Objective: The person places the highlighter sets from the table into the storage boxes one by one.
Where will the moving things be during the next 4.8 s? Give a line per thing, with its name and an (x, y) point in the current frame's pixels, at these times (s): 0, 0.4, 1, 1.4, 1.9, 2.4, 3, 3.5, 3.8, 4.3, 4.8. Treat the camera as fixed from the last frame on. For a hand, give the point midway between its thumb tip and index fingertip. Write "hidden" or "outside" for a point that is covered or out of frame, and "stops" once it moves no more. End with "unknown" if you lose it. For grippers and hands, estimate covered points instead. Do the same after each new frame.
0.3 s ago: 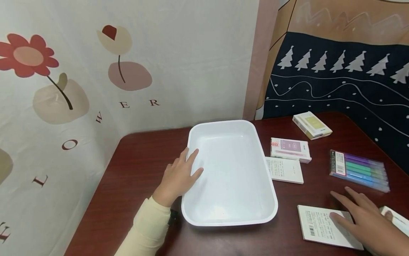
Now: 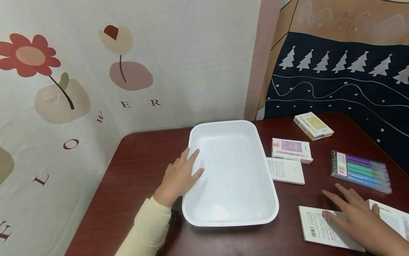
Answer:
white and light blue highlighter box: (393, 223) (376, 215) (365, 216) (366, 216) (364, 216) (352, 205) (329, 192) (307, 183) (297, 182) (281, 182) (264, 182)
right hand: (317, 203) (304, 198) (333, 195) (345, 201) (344, 203) (334, 192) (307, 179) (285, 172) (274, 173) (259, 173) (243, 177)

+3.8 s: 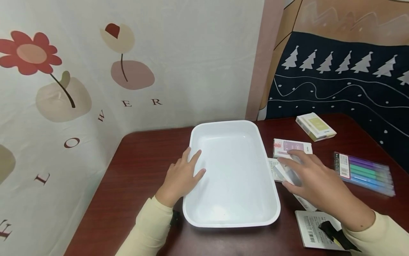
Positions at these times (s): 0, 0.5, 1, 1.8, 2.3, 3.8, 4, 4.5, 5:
white and light blue highlighter box: (299, 184) (283, 183) (266, 183) (246, 183) (243, 186) (241, 204) stops
right hand: (276, 174) (260, 174) (245, 177) (229, 185) (224, 190) (222, 207) stops

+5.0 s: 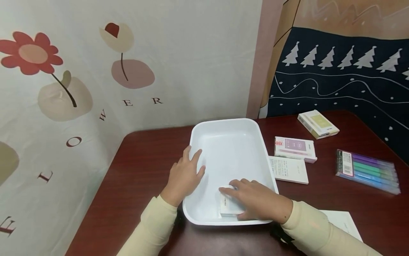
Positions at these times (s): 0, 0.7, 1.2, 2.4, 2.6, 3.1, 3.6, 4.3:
right hand: (224, 205) (222, 203) (222, 197) (242, 167) (246, 164) (249, 160) (252, 157) (267, 158)

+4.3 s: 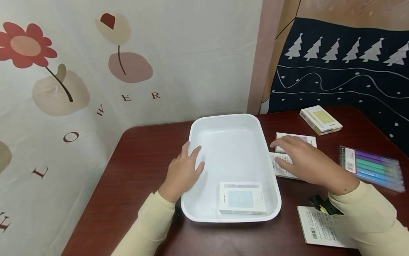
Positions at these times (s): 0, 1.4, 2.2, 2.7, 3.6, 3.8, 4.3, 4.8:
right hand: (268, 154) (271, 166) (271, 168) (271, 168) (273, 169) (273, 168) stops

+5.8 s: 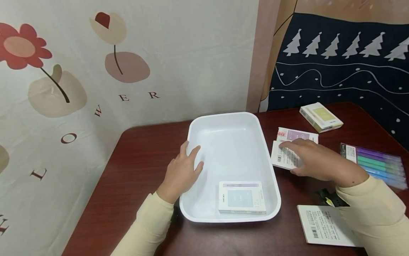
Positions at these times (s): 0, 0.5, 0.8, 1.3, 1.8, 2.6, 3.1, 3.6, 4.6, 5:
white notepad with barcode: (293, 156) (294, 156) (294, 154) (293, 153) (292, 149) (278, 149) (271, 150) (265, 152) (250, 155) (245, 156)
right hand: (279, 160) (280, 159) (281, 158) (280, 157) (281, 153) (267, 152) (261, 154) (254, 157) (240, 160) (234, 162)

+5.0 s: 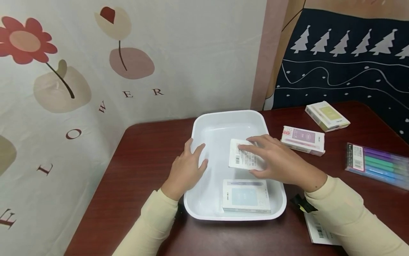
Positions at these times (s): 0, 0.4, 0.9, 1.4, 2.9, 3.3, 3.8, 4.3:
white notepad with barcode: (251, 155) (247, 159) (247, 161) (247, 162) (247, 165) stops
right hand: (239, 160) (236, 165) (236, 167) stops

